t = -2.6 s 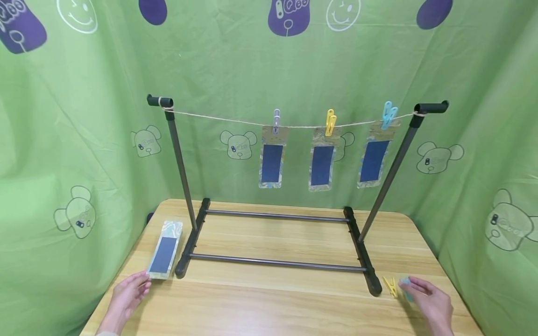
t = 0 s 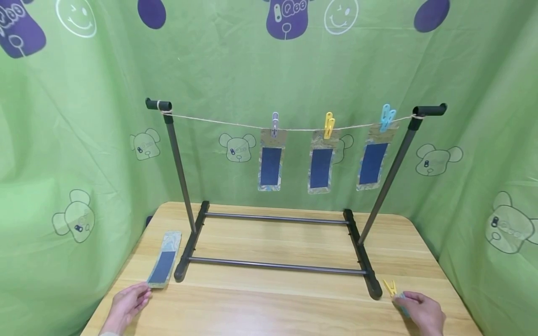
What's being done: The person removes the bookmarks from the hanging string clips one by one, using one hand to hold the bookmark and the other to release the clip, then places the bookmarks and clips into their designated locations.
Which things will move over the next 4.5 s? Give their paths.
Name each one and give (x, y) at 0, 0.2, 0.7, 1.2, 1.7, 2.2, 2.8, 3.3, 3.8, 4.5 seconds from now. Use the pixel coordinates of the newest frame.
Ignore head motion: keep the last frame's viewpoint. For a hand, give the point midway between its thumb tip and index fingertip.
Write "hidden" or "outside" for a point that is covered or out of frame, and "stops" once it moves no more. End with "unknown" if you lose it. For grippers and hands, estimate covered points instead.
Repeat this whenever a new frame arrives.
left hand: (166, 284) (166, 284) (165, 284) (159, 281) (157, 275) (157, 271) (160, 264) (161, 259) (166, 254) (171, 250)
right hand: (408, 294) (408, 294) (411, 292) (418, 286) (420, 279) (420, 274) (419, 267) (414, 261) (410, 256) (406, 249)

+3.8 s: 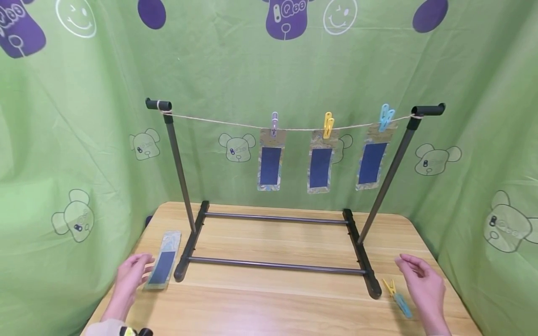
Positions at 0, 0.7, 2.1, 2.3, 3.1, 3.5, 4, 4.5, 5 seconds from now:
left hand: (166, 253) (171, 249) (187, 238) (189, 235) (199, 231) (205, 230) (213, 226) (219, 224) (225, 221)
right hand: (409, 255) (405, 248) (391, 239) (387, 239) (376, 228) (371, 221) (367, 214) (360, 205) (354, 198)

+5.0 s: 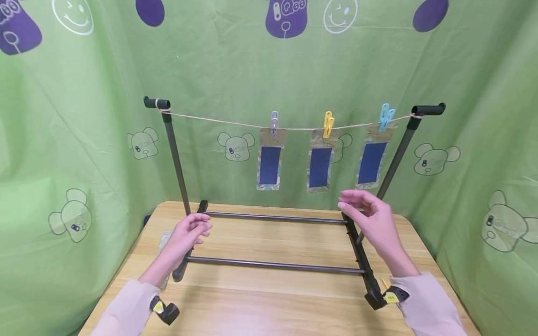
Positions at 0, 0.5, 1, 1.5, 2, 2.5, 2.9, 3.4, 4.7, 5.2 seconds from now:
left hand: (224, 220) (228, 218) (236, 217) (239, 213) (242, 210) (246, 209) (250, 205) (252, 201) (265, 193) (267, 189)
right hand: (353, 198) (344, 190) (334, 182) (331, 175) (327, 169) (323, 165) (320, 158) (317, 152) (309, 134) (302, 128)

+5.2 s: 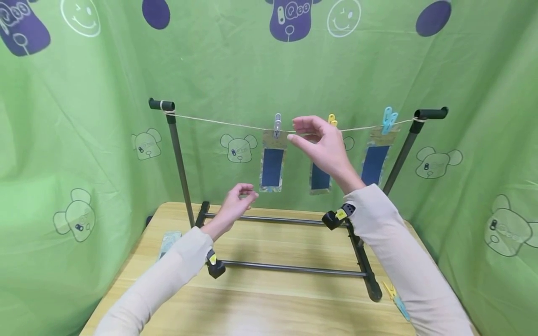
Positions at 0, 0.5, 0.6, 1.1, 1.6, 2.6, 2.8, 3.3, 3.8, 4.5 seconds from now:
right hand: (305, 130) (300, 126) (299, 125) (293, 120) (289, 121) (291, 121) (291, 121) (292, 121) (293, 119) (294, 114)

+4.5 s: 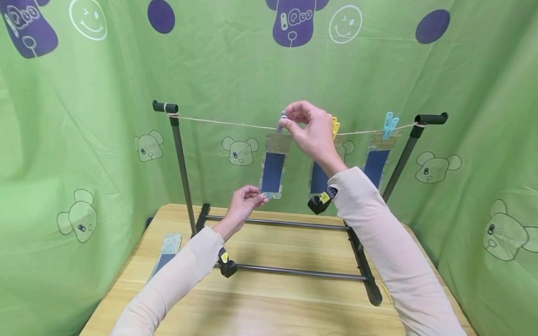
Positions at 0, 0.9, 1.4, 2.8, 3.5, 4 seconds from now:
blue bookmark with patterned border: (273, 167) (270, 168) (269, 169) (258, 173) (254, 175) (248, 179)
purple clothespin: (282, 122) (290, 123) (292, 129) (304, 151) (317, 162) (327, 171)
left hand: (277, 194) (274, 196) (273, 198) (263, 206) (259, 207) (253, 211)
right hand: (296, 118) (305, 120) (307, 127) (318, 141) (330, 152) (340, 160)

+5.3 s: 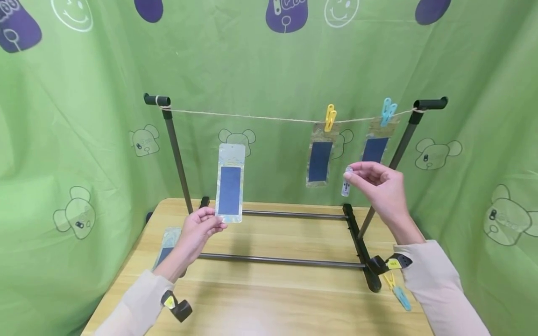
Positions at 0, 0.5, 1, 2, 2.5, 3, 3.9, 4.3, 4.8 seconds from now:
blue bookmark with patterned border: (230, 184) (225, 191) (218, 198) (205, 208) (198, 211) (189, 216) (177, 222) (168, 226) (162, 229)
purple clothespin: (346, 183) (357, 192) (368, 202) (381, 211) (387, 217) (393, 224) (400, 228) (405, 233) (409, 237)
left hand: (234, 217) (228, 224) (223, 231) (209, 240) (203, 244) (195, 250) (184, 255) (176, 258) (170, 259)
right hand: (360, 172) (370, 183) (381, 192) (394, 203) (399, 209) (406, 214) (413, 218) (418, 223) (421, 227)

